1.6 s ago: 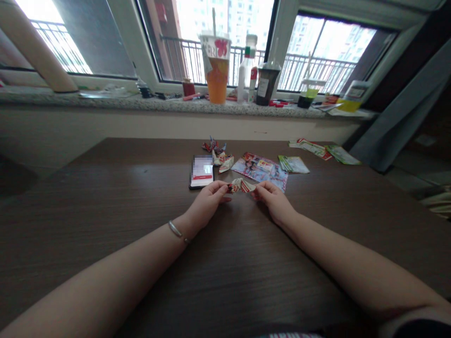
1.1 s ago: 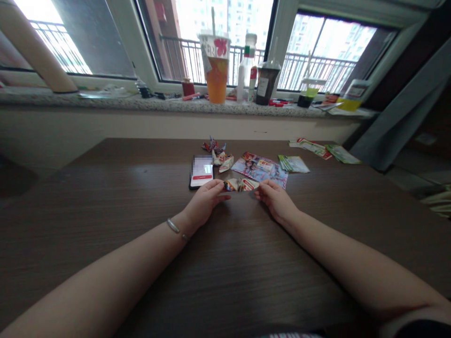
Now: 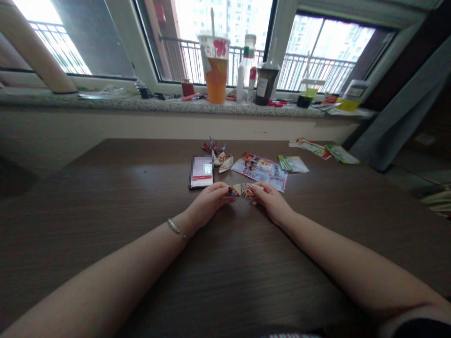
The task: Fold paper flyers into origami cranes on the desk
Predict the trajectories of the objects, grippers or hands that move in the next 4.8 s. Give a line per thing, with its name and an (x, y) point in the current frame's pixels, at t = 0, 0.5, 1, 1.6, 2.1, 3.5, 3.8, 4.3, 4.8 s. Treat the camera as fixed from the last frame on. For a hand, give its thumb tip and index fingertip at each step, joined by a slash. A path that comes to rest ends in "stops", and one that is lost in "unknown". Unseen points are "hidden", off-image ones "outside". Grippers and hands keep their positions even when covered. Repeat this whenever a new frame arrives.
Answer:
left hand: (233, 188)/(231, 192) (241, 195)/(236, 196) (240, 194)/(237, 195) (239, 194)/(236, 201) (239, 191)/(235, 198) (235, 188)/(243, 186) (236, 187)/(241, 187) stops
right hand: (250, 188)/(250, 192) (245, 190)/(248, 196) (243, 193)/(245, 198) (242, 194)/(245, 199) (244, 194)/(246, 198) (248, 187)/(246, 185) stops

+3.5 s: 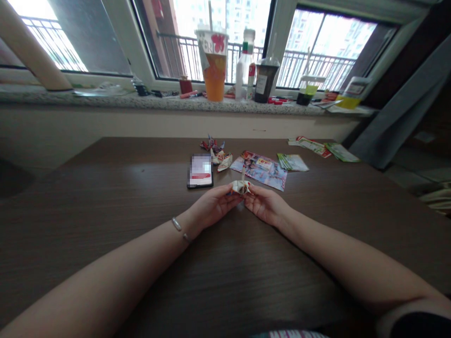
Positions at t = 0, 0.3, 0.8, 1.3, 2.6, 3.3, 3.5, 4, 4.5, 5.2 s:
red and white paper crane: (241, 187) (241, 187) (240, 189) (240, 189) (240, 182) (241, 179) (239, 177) (235, 181) (233, 184) (236, 196)
left hand: (233, 187)/(241, 185) (234, 186)/(240, 186) (231, 186)/(235, 187) (231, 187)/(237, 188) (228, 182)/(232, 183) (225, 180)/(227, 186) (222, 178)/(224, 187) (228, 185)/(222, 183) (227, 184)/(223, 184) (234, 190)/(230, 190)
right hand: (247, 186)/(245, 184) (245, 186)/(244, 185) (245, 187)/(243, 186) (245, 187)/(244, 186) (251, 181)/(248, 184) (258, 178)/(253, 182) (257, 179)/(251, 181) (247, 186)/(244, 187) (239, 197)/(238, 198) (244, 195)/(245, 194)

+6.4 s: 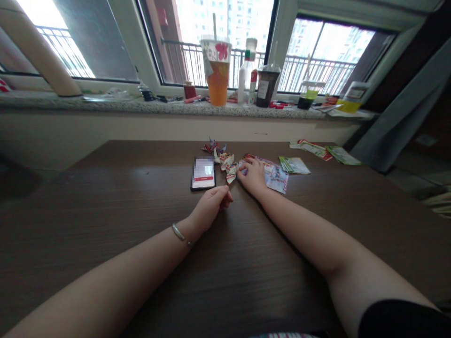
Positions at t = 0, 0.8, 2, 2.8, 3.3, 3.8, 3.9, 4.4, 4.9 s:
colorful square flyer with yellow price label: (254, 167) (254, 167) (254, 170) (247, 185) (246, 200) (250, 209) (251, 210) (256, 225) (253, 233)
left hand: (231, 186)/(230, 201) (231, 188)/(231, 201) (233, 189)/(233, 203) (234, 195)/(236, 198) (234, 204)/(241, 199) (236, 207)/(241, 196) (237, 208)/(241, 196) (243, 225)/(243, 211) (238, 232)/(245, 219)
right hand: (238, 172)/(239, 172) (239, 175)/(242, 162) (263, 183)/(264, 185) (254, 204)/(253, 206) (252, 225)/(251, 227) (260, 232)/(259, 234) (262, 233)/(262, 236) (273, 229)/(272, 230) (273, 224)/(271, 225)

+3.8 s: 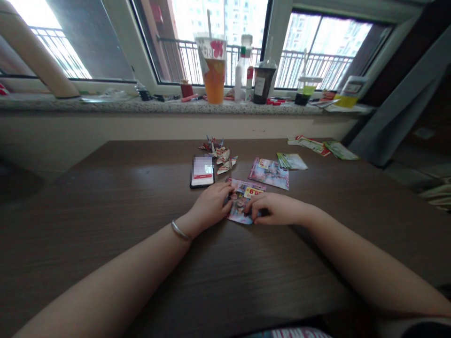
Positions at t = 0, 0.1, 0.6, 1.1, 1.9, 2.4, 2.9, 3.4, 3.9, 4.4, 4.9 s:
colorful square flyer with yellow price label: (244, 200) (244, 201) (247, 212) (245, 218) (245, 223) (246, 224) (245, 223) (244, 216) (242, 215) (240, 216) (234, 219)
left hand: (233, 201)/(238, 190) (234, 202)/(238, 191) (240, 217)/(240, 204) (235, 223)/(241, 212) (226, 227)/(245, 213) (234, 224)/(243, 211) (236, 226)/(247, 216) (233, 218)/(242, 212) (229, 214)/(237, 209) (226, 210)/(232, 199) (227, 210)/(222, 202)
right hand: (255, 223)/(255, 225) (258, 224)/(257, 227) (268, 219)/(267, 221) (268, 215)/(266, 217) (251, 210)/(247, 209) (247, 206)/(241, 201) (246, 205)/(239, 200) (260, 206)/(252, 201) (255, 203)/(246, 200) (251, 204)/(242, 201) (246, 214)/(238, 208)

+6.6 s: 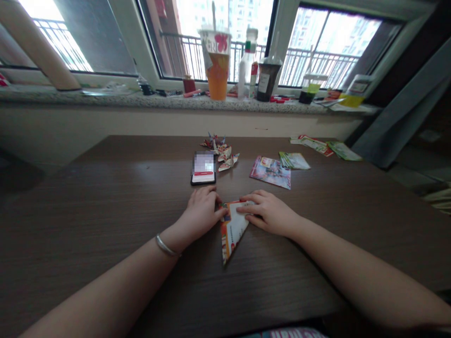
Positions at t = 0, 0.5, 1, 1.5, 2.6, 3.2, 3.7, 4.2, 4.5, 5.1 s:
colorful square flyer with yellow price label: (234, 224) (236, 224) (229, 218) (235, 210) (235, 198) (236, 201) (243, 194) (246, 187) stops
left hand: (225, 209)/(220, 205) (225, 205)/(223, 206) (232, 199)/(229, 195) (231, 198)/(233, 198) (221, 185)/(222, 182) (229, 192)/(227, 184) (231, 195)/(230, 192) (227, 189)/(223, 185) (229, 191)/(223, 182) (227, 189)/(227, 184)
right hand: (246, 218)/(237, 211) (247, 212)/(240, 199) (245, 210)/(246, 212) (247, 206)/(246, 209) (253, 202)/(256, 191) (250, 203)/(252, 196) (255, 194)/(257, 195) (263, 187)/(264, 186) (261, 189)/(263, 184) (258, 192)/(263, 179)

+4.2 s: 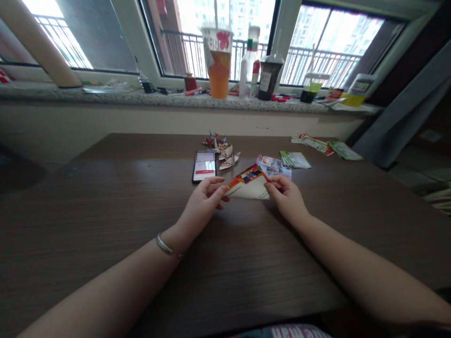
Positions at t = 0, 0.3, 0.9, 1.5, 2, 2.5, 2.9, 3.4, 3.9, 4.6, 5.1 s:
colorful square flyer with yellow price label: (249, 185) (248, 183) (248, 184) (240, 181) (241, 184) (235, 206) (229, 210) (234, 215) (235, 207) (233, 201) (233, 206)
left hand: (229, 186)/(226, 182) (231, 188)/(225, 180) (230, 186)/(229, 182) (214, 176)/(225, 176) (223, 186)/(222, 171) (226, 197)/(218, 169) (224, 195)/(226, 175) (233, 189)/(237, 184) (232, 192)/(228, 192) (222, 188)/(227, 182) (228, 190)/(228, 187)
right hand: (265, 185)/(266, 184) (263, 187)/(265, 182) (261, 190)/(265, 177) (261, 197)/(256, 198) (257, 203)/(251, 201) (259, 206)/(251, 211) (251, 209)/(248, 208) (248, 204)/(251, 204) (250, 205)/(255, 199) (255, 198)/(259, 196) (254, 197)/(262, 197)

